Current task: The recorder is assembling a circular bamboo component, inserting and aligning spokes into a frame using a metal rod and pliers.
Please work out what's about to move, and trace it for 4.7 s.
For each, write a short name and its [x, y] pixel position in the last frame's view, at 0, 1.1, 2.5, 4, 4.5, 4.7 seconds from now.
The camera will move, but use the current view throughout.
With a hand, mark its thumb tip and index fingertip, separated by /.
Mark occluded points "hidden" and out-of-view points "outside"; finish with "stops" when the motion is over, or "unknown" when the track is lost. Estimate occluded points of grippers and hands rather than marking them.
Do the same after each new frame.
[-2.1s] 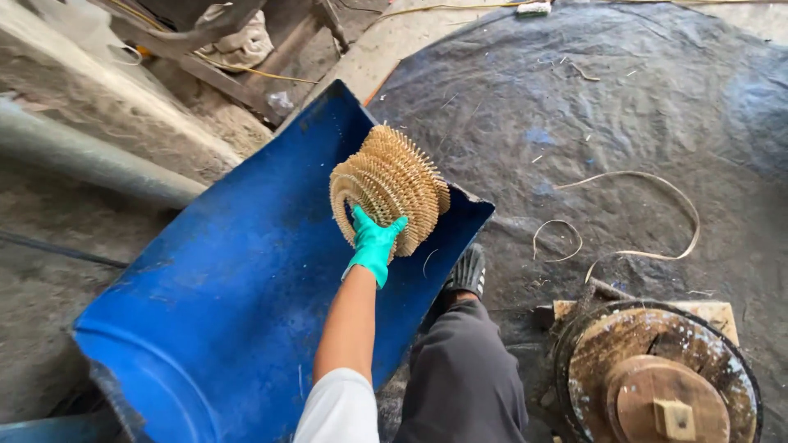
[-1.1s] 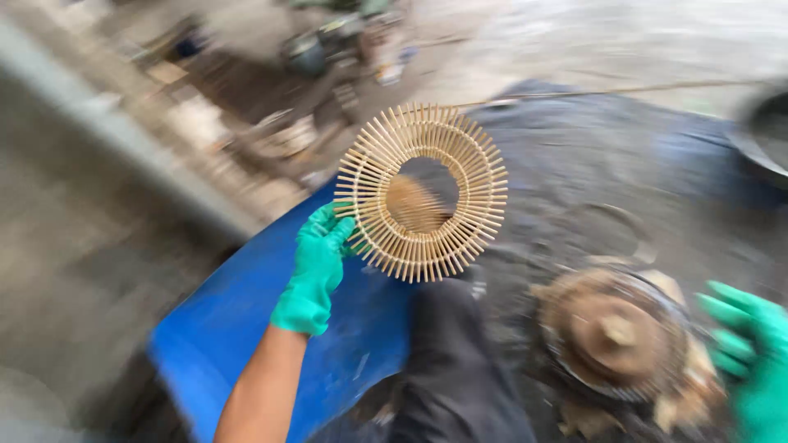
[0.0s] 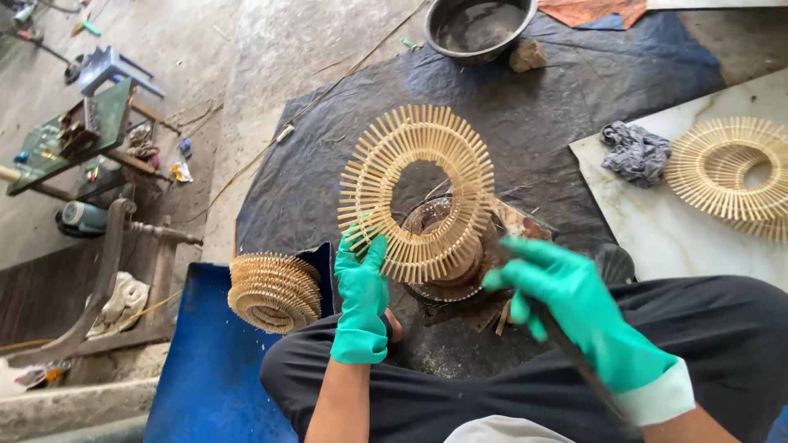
long dark metal rod: [560, 338] [528, 343] [530, 343] [542, 352] [527, 343] [527, 343]
right hand: [520, 257]/[515, 234] [486, 282]/[470, 260] [492, 304]/[470, 279] [491, 300]/[471, 275] [491, 304]/[468, 283] [491, 307]/[469, 283]

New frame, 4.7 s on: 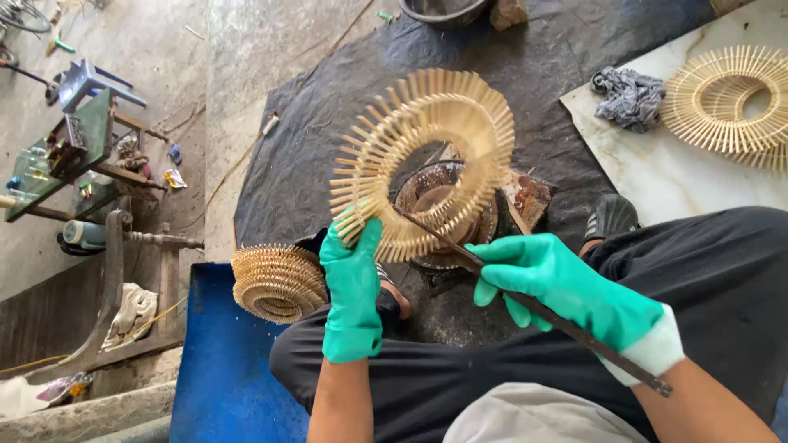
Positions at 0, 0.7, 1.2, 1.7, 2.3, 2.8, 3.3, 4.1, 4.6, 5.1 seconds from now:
spoked bamboo ring: [421, 165] [413, 151] [415, 150] [419, 165] [424, 166] [424, 156] [425, 173] [430, 165] [427, 158] [440, 169]
long dark metal rod: [531, 302] [529, 300] [518, 297] [526, 303] [520, 305] [540, 316] [528, 308] [527, 305] [526, 291] [532, 308]
left hand: [376, 226]/[363, 209] [374, 228]/[361, 212] [377, 228]/[364, 212] [375, 228]/[364, 212] [386, 231]/[372, 214] [379, 232]/[367, 215] [383, 234]/[370, 218] [389, 234]/[373, 215] [378, 231]/[366, 216] [391, 236]/[377, 218]

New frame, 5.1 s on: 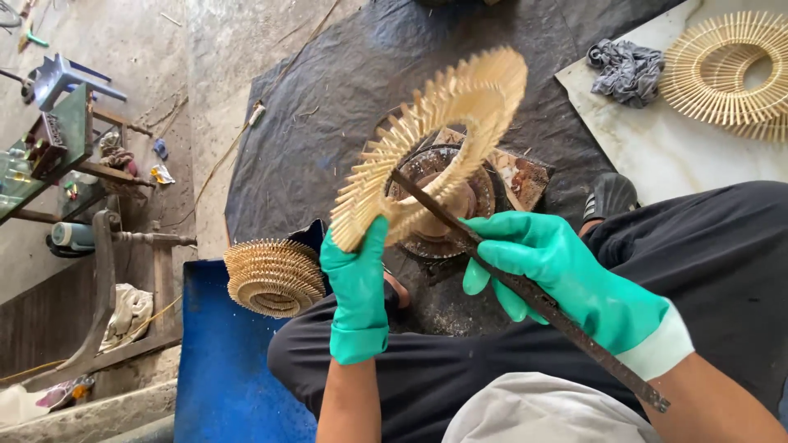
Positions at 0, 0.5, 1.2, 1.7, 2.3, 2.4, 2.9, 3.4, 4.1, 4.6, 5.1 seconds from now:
spoked bamboo ring: [428, 150] [417, 137] [418, 146] [426, 141] [413, 144] [411, 149] [403, 143] [419, 136] [402, 136] [414, 142] [403, 151]
long dark metal rod: [529, 292] [550, 302] [535, 302] [530, 289] [537, 296] [543, 299] [526, 281] [535, 288] [529, 279] [534, 287] [552, 308]
right hand: [485, 249]/[460, 230] [488, 252]/[467, 232] [486, 259]/[466, 238] [487, 252]/[462, 235] [488, 258]/[466, 239] [489, 257]/[466, 238] [487, 249]/[466, 230] [491, 256]/[465, 238] [490, 257]/[466, 238] [491, 254]/[466, 237] [495, 264]/[473, 243]

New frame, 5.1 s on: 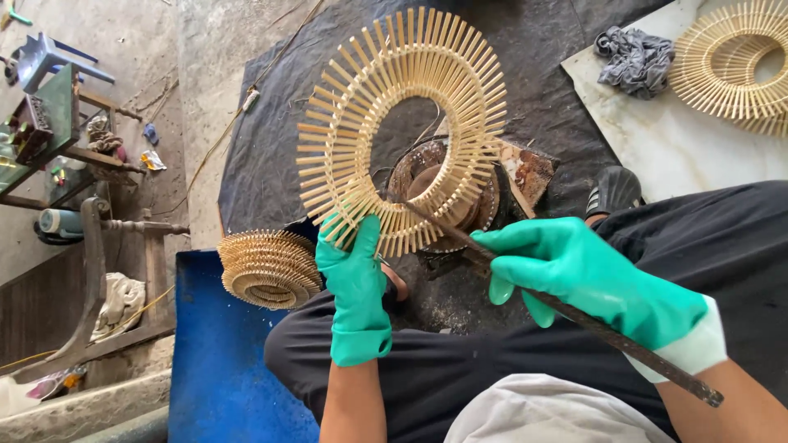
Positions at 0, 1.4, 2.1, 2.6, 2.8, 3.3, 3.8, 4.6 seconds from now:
spoked bamboo ring: [403, 133] [443, 207] [442, 208] [449, 211] [454, 209] [457, 205] [448, 204] [441, 201]
long dark metal rod: [559, 304] [494, 156] [538, 177] [515, 195] [503, 205] stops
left hand: [371, 219]/[357, 202] [398, 239]/[391, 230] [458, 230]/[446, 184] [471, 225]/[449, 191] [430, 211]/[414, 193] [421, 192]/[419, 170] [410, 207]/[415, 177] [421, 195]/[412, 172]
right hand: [500, 256]/[476, 233] [495, 167]/[504, 168] [536, 184]/[555, 181] [509, 168]/[518, 178] [491, 199]/[516, 200] [500, 178]/[517, 148] [481, 164]/[495, 134] [444, 177]/[465, 176]

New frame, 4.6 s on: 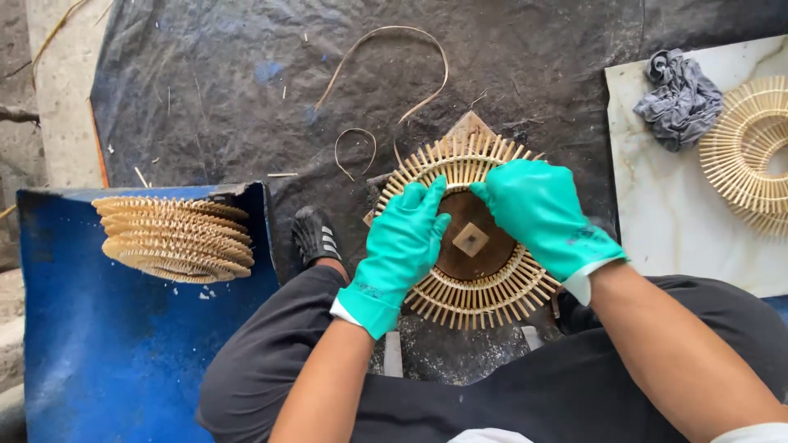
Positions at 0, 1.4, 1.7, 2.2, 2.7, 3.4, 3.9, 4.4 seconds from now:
spoked bamboo ring: [468, 231] [472, 223] [479, 228] [463, 225] [457, 223] [442, 218] [441, 214] [438, 199]
round wooden mold with square peg: [472, 237] [470, 232] [475, 233] [457, 229] [448, 226] [436, 218] [428, 206] [426, 192]
left hand: [442, 216]/[437, 180] [463, 178]/[440, 184] [461, 183]/[440, 189] [425, 253]/[410, 186] [402, 255]/[395, 207] [421, 253]/[411, 209] [479, 326]/[469, 267] [469, 328]/[478, 275]
right hand: [475, 194]/[502, 200] [473, 180]/[506, 194] [482, 180]/[514, 197] [483, 189]/[513, 212] [505, 160]/[527, 180] [537, 170]/[552, 189] [512, 194]/[524, 199] [529, 181]/[537, 197]

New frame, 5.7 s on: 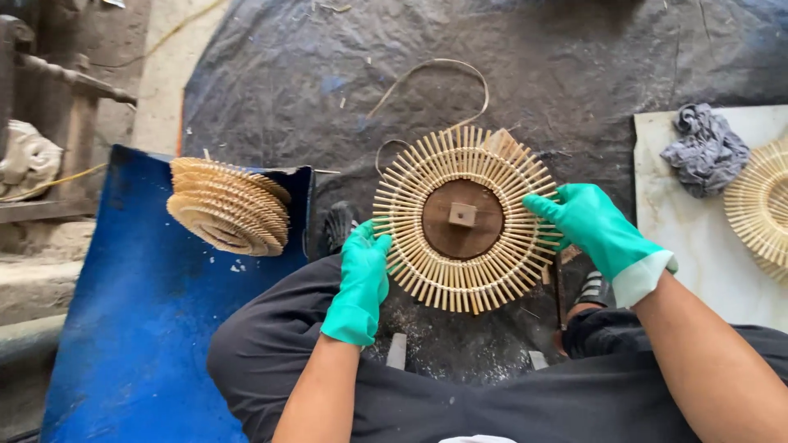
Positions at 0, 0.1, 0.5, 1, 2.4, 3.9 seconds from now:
spoked bamboo ring: [465, 220] [466, 217] [452, 208] [458, 218] [425, 237] [470, 253]
round wooden mold with square peg: [462, 218] [461, 216] [457, 209] [456, 216] [479, 246] [467, 254]
left hand: [392, 236]/[387, 219] [399, 233]/[381, 206] [480, 254]/[489, 179] [456, 268]/[462, 190] [436, 235]/[439, 208] [457, 189]/[455, 188]
right hand: [526, 199]/[536, 211] [526, 199]/[534, 210] [517, 196]/[536, 206] [527, 218]/[551, 232] [583, 181]/[584, 166] [473, 192]/[499, 195]

